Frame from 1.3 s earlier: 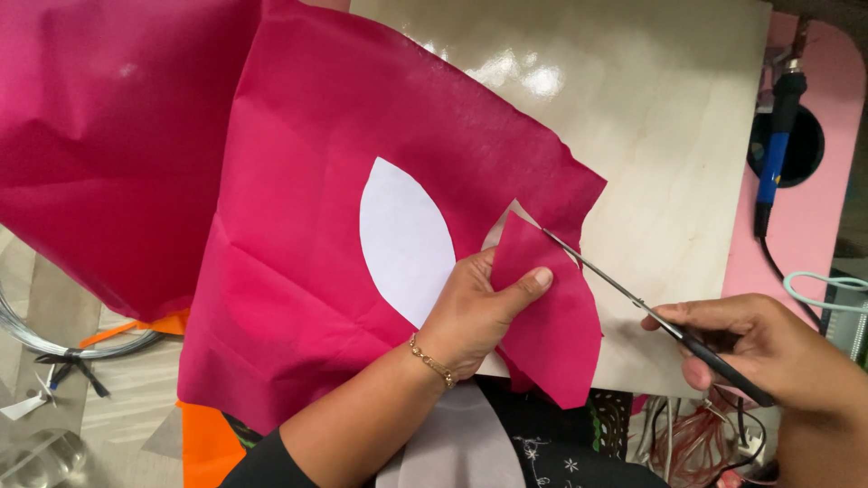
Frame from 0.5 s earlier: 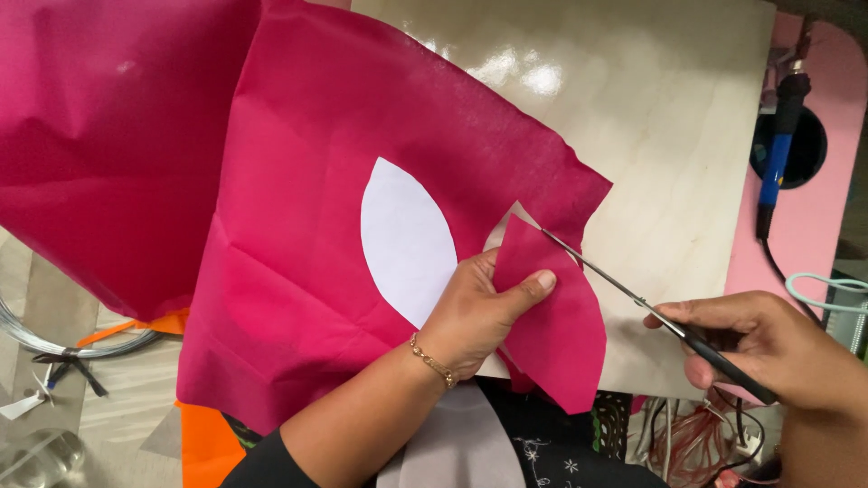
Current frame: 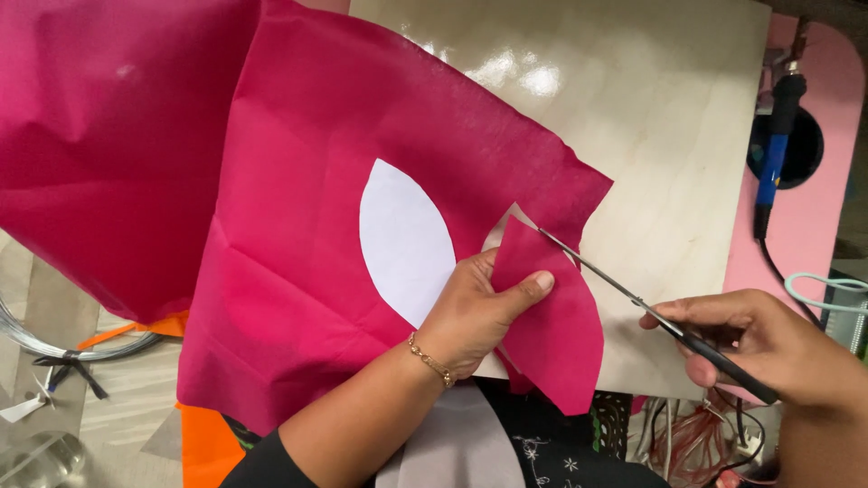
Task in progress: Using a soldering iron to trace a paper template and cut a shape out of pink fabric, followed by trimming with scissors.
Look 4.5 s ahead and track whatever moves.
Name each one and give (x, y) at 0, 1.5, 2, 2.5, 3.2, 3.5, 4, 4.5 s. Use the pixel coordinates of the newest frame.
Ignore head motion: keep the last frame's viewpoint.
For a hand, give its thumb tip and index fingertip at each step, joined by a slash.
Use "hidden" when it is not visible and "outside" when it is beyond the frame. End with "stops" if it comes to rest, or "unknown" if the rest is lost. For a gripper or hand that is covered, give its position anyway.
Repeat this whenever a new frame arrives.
black-handled scissors: (666, 323) (659, 323) (654, 319) (654, 317) (674, 317) (697, 256) (597, 129) (662, 238)
pink fabric petal: (551, 317) (538, 301) (541, 300) (542, 302) (541, 304) (543, 310) (524, 295) (478, 328)
large pink fabric sheet: (271, 190) (271, 190) (271, 190) (271, 190) (271, 190) (271, 190) (267, 202) (253, 211)
left hand: (549, 276)/(554, 266) (537, 254)/(544, 237) (539, 255)/(543, 236) (540, 255)/(547, 243) (537, 259)/(543, 231) (529, 267)/(537, 245) (513, 261)/(516, 252) (381, 267)/(454, 245)
right hand: (686, 358)/(645, 324) (687, 354)/(647, 323) (675, 352)/(633, 327) (678, 351)/(638, 318) (685, 356)/(650, 326) (663, 312)/(675, 274) (560, 207)/(597, 167) (626, 345)/(690, 285)

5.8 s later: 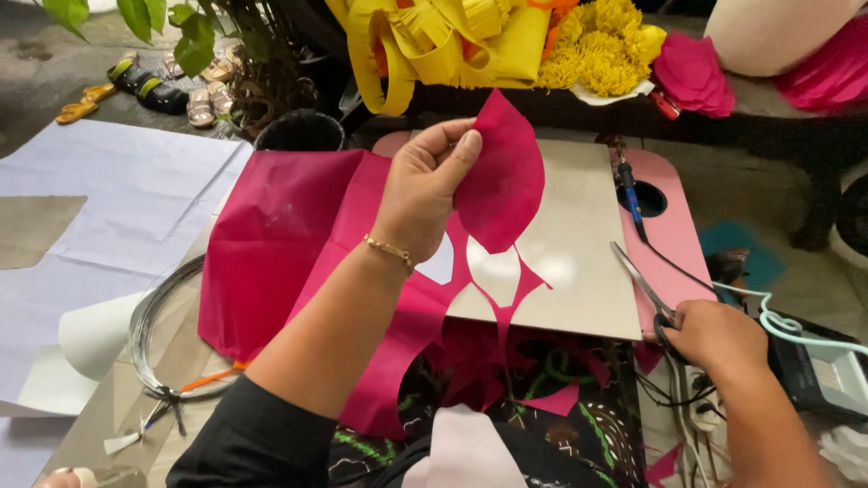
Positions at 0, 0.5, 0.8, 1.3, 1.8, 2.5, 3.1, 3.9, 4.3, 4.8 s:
pink fabric petal: (499, 172) (489, 172) (549, 164) (541, 138) (537, 199) (427, 220) (424, 209) (711, 39) (702, 41) hidden
white paper petal template: (438, 262) (438, 262) (438, 262) (438, 262) (438, 262) (438, 262) (438, 262) (438, 262) (438, 262) (455, 245)
left hand: (475, 140)/(484, 124) (475, 160)/(491, 149) (526, 176)/(541, 158) (441, 202)/(443, 177) (387, 242)/(388, 225) (417, 268)/(405, 237) (434, 266)/(416, 228) (438, 278)/(425, 236) (444, 277)/(437, 234) (435, 265)/(415, 234)
right hand: (665, 330)/(684, 344) (666, 326)/(686, 319) (595, 245)/(572, 206) (554, 178)/(581, 141) (568, 236)/(571, 223) (449, 251)/(448, 237) (451, 245)/(448, 231) (726, 61)/(743, 47) (515, 200)/(517, 179) (467, 288)/(472, 267)

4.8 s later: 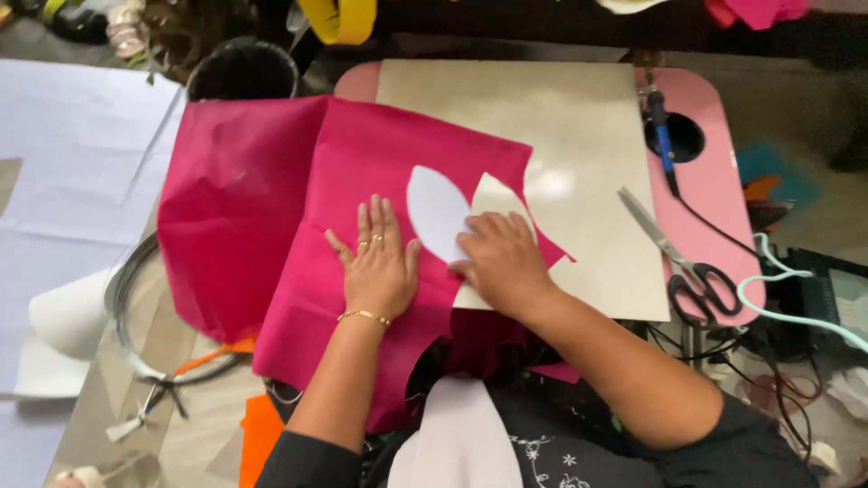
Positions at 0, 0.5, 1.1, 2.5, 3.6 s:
white paper petal template: (438, 213) (501, 259) (647, 259) (612, 244) (468, 227)
large pink fabric sheet: (325, 224) (325, 224) (325, 224) (340, 189) (334, 185)
left hand: (415, 243)/(389, 204) (427, 221)/(401, 187) (455, 243)/(428, 198) (455, 252)/(447, 203) (474, 255)/(460, 203)
right hand: (454, 267)/(459, 241) (537, 314)/(533, 310) (714, 283)/(723, 293) (633, 270)/(647, 274) (553, 259)/(557, 244)

